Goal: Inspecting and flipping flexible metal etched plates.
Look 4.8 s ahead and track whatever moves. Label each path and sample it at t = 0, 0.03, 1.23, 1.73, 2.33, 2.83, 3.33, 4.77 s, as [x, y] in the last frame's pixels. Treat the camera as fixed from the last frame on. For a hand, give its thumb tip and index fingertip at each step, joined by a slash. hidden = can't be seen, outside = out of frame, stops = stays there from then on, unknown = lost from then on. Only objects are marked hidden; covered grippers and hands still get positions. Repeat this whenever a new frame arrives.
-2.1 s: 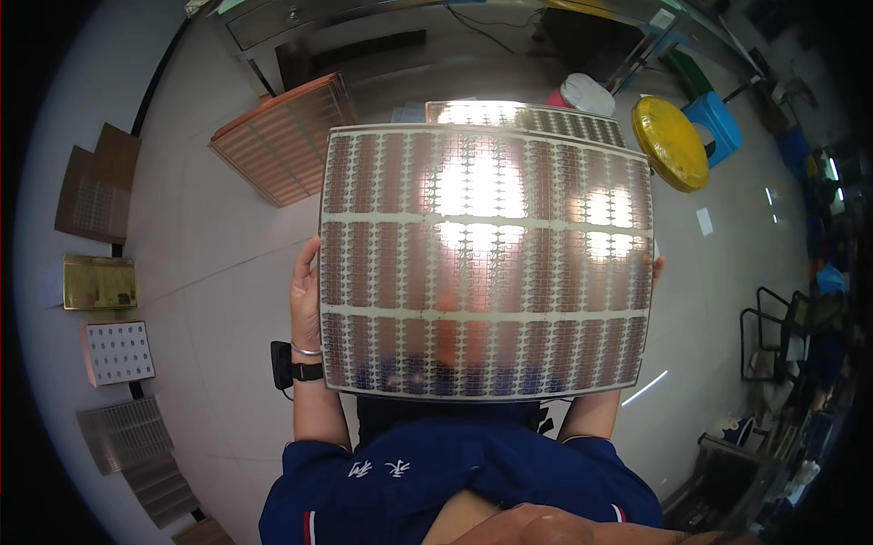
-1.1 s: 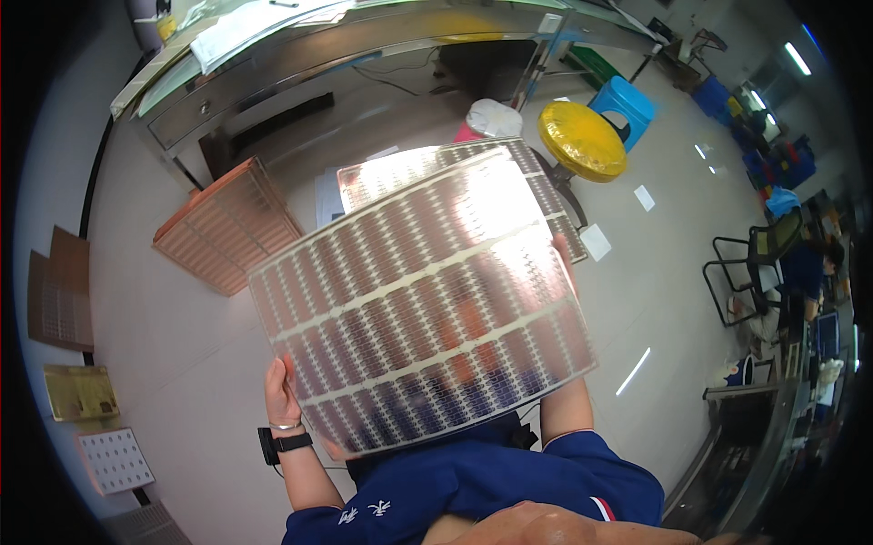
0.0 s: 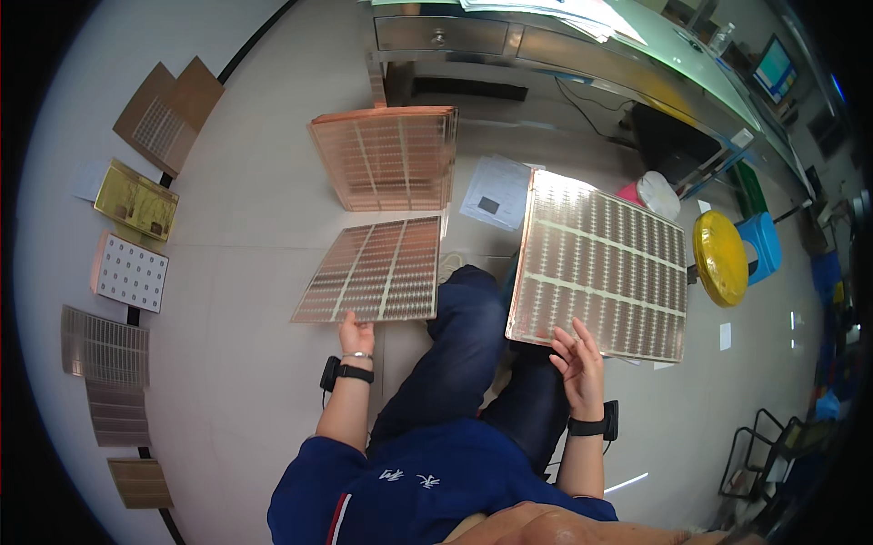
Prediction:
copper etched plate: [378, 270] [376, 269] [402, 155] stops
copper etched plate: [604, 268] [604, 268] [605, 265] [608, 269] [579, 302] [560, 304] [572, 306] [574, 299]
left hand: [348, 311]/[347, 310] [349, 306]/[349, 305] [498, 290]/[507, 280] [499, 287]/[505, 277] [436, 293]/[439, 297] [440, 274]/[444, 269] [442, 278]/[448, 290] [410, 269]/[417, 284]
right hand: [582, 341]/[575, 321] [582, 339]/[575, 320] [666, 346]/[676, 333] [664, 345]/[673, 335] [652, 379]/[653, 370] [644, 370]/[634, 366] [660, 372]/[650, 363] [660, 369]/[650, 370]

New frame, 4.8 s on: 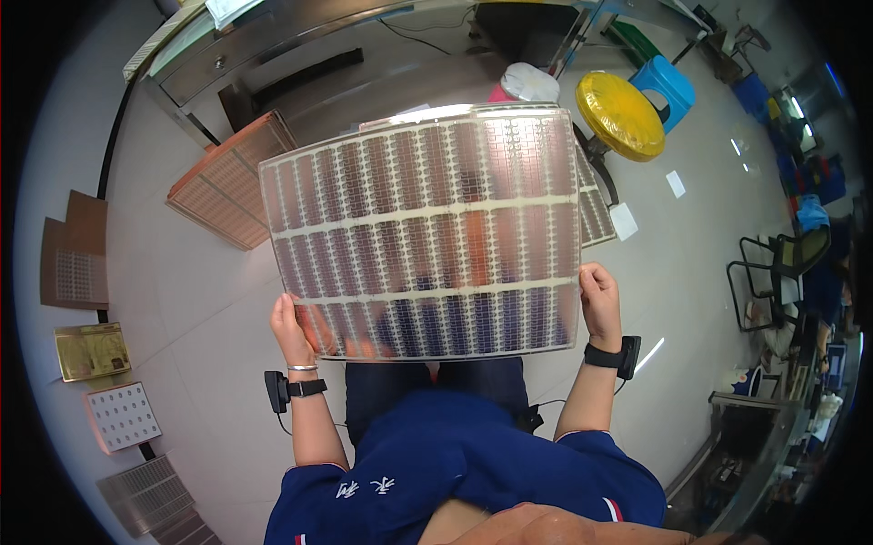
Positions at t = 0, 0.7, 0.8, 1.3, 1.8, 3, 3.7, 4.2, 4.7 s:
copper etched plate: [430, 248] [423, 253] [424, 253] [425, 244] [419, 239] [418, 247] [426, 274] [469, 265] [497, 251]
left hand: [283, 294]/[297, 303] [280, 304]/[293, 312] [282, 307]/[294, 314] [281, 304]/[298, 303] [279, 308]/[305, 299] [270, 302]/[298, 281] [263, 310]/[263, 299] [332, 296]/[330, 275] [347, 305]/[373, 288]
right hand: [584, 270]/[574, 274] [586, 270]/[580, 279] [587, 270]/[581, 278] [588, 264]/[582, 270] [583, 264]/[578, 268] [592, 263]/[580, 264] [638, 240]/[631, 225] [596, 263]/[581, 251] [579, 277]/[561, 267]

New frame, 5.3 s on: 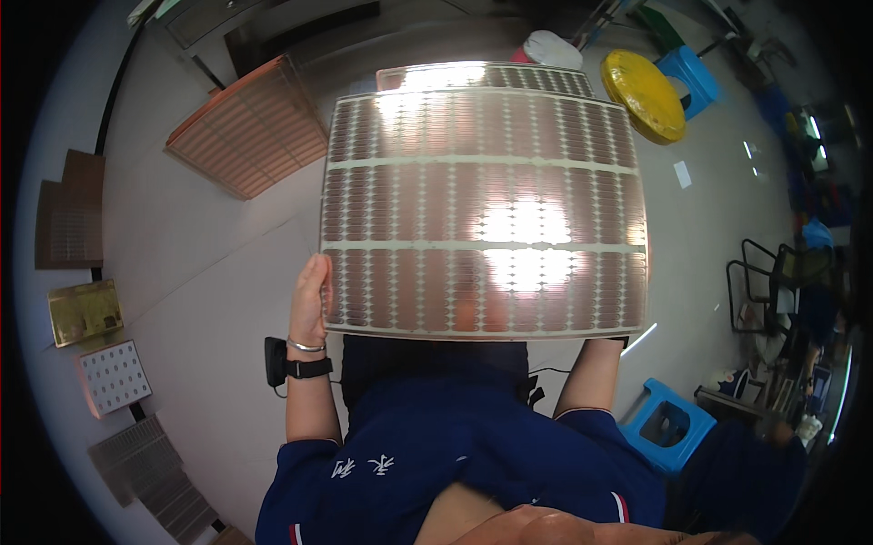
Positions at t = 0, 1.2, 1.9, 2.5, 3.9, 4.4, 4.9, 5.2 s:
copper etched plate: [483, 204] [450, 207] [444, 209] [450, 198] [451, 228] [399, 212] [339, 212] [290, 240]
left hand: [321, 257]/[335, 259] [276, 263]/[295, 278] [283, 265]/[302, 289] [299, 263]/[323, 274] [306, 246]/[313, 226] [275, 278]/[286, 272] [269, 314]/[279, 299] [257, 322]/[261, 307]
right hand: [637, 240]/[620, 224] [614, 238]/[601, 213] [610, 239]/[603, 217] [607, 237]/[602, 221] [592, 186]/[579, 163] [553, 160]/[537, 141] [506, 163]/[485, 139] [508, 175]/[491, 149]

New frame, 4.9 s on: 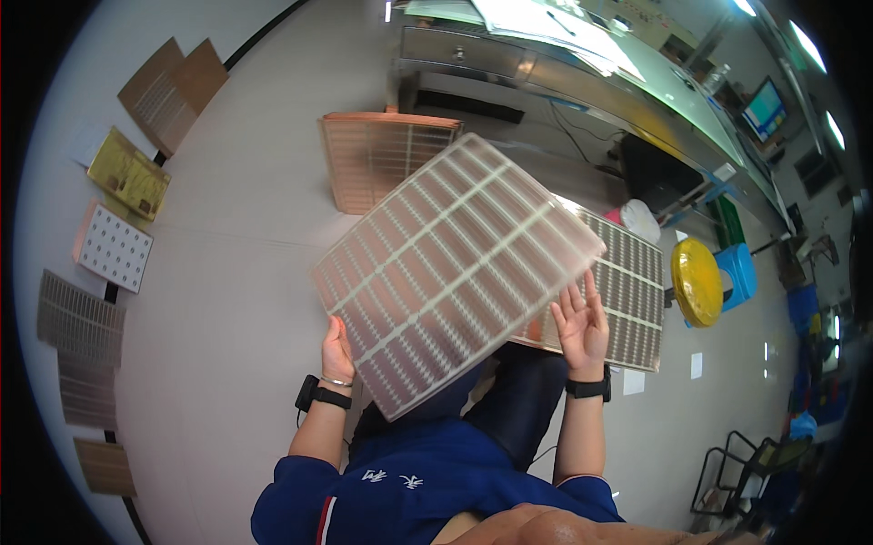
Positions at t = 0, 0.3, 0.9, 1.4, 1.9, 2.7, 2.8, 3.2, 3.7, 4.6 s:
copper etched plate: [450, 272] [381, 269] [371, 248] [405, 164] stops
copper etched plate: [621, 289] [621, 289] [621, 289] [621, 289] [591, 270] [557, 296] [554, 294] [564, 292] [595, 283] [605, 282]
left hand: [330, 316]/[345, 311] [309, 316]/[319, 306] [349, 255]/[338, 255] [476, 225]/[486, 216] [502, 292]/[501, 279] [437, 299]/[444, 317] [437, 287]/[449, 301] [441, 280]/[451, 287] [401, 276]/[411, 279] [383, 274]/[390, 284]
right hand: [597, 298]/[588, 274] [595, 307]/[589, 283] [612, 333]/[608, 314] [637, 354]/[641, 341] [647, 369]/[656, 361] [637, 389]/[630, 387] [634, 383]/[623, 387] [637, 384]/[626, 388] [643, 370]/[631, 365] [642, 368]/[631, 372]

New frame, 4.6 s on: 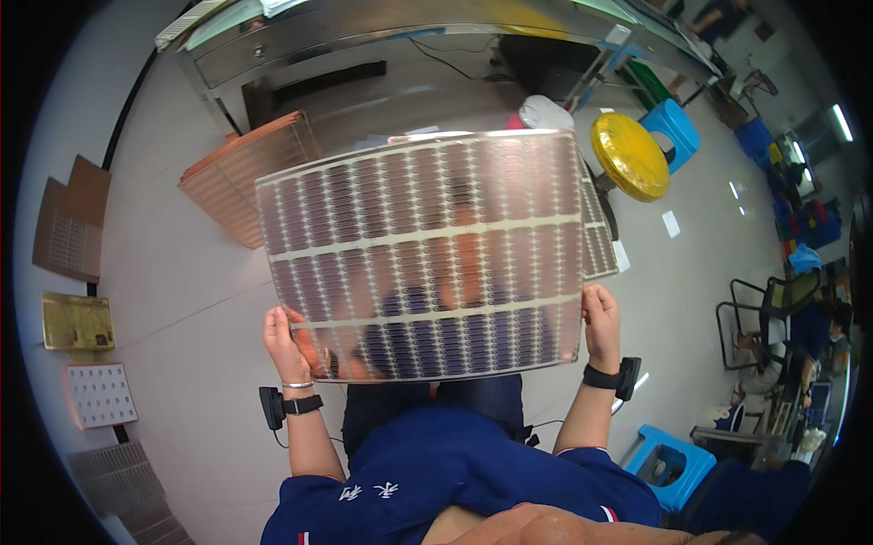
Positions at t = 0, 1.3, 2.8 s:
copper etched plate: [430, 268] [440, 301] [446, 254]
left hand: [277, 309]/[288, 315] [319, 297]/[306, 266] [353, 302]/[362, 288]
right hand: [588, 290]/[578, 297] [623, 269]/[617, 253] [586, 315]/[577, 302]

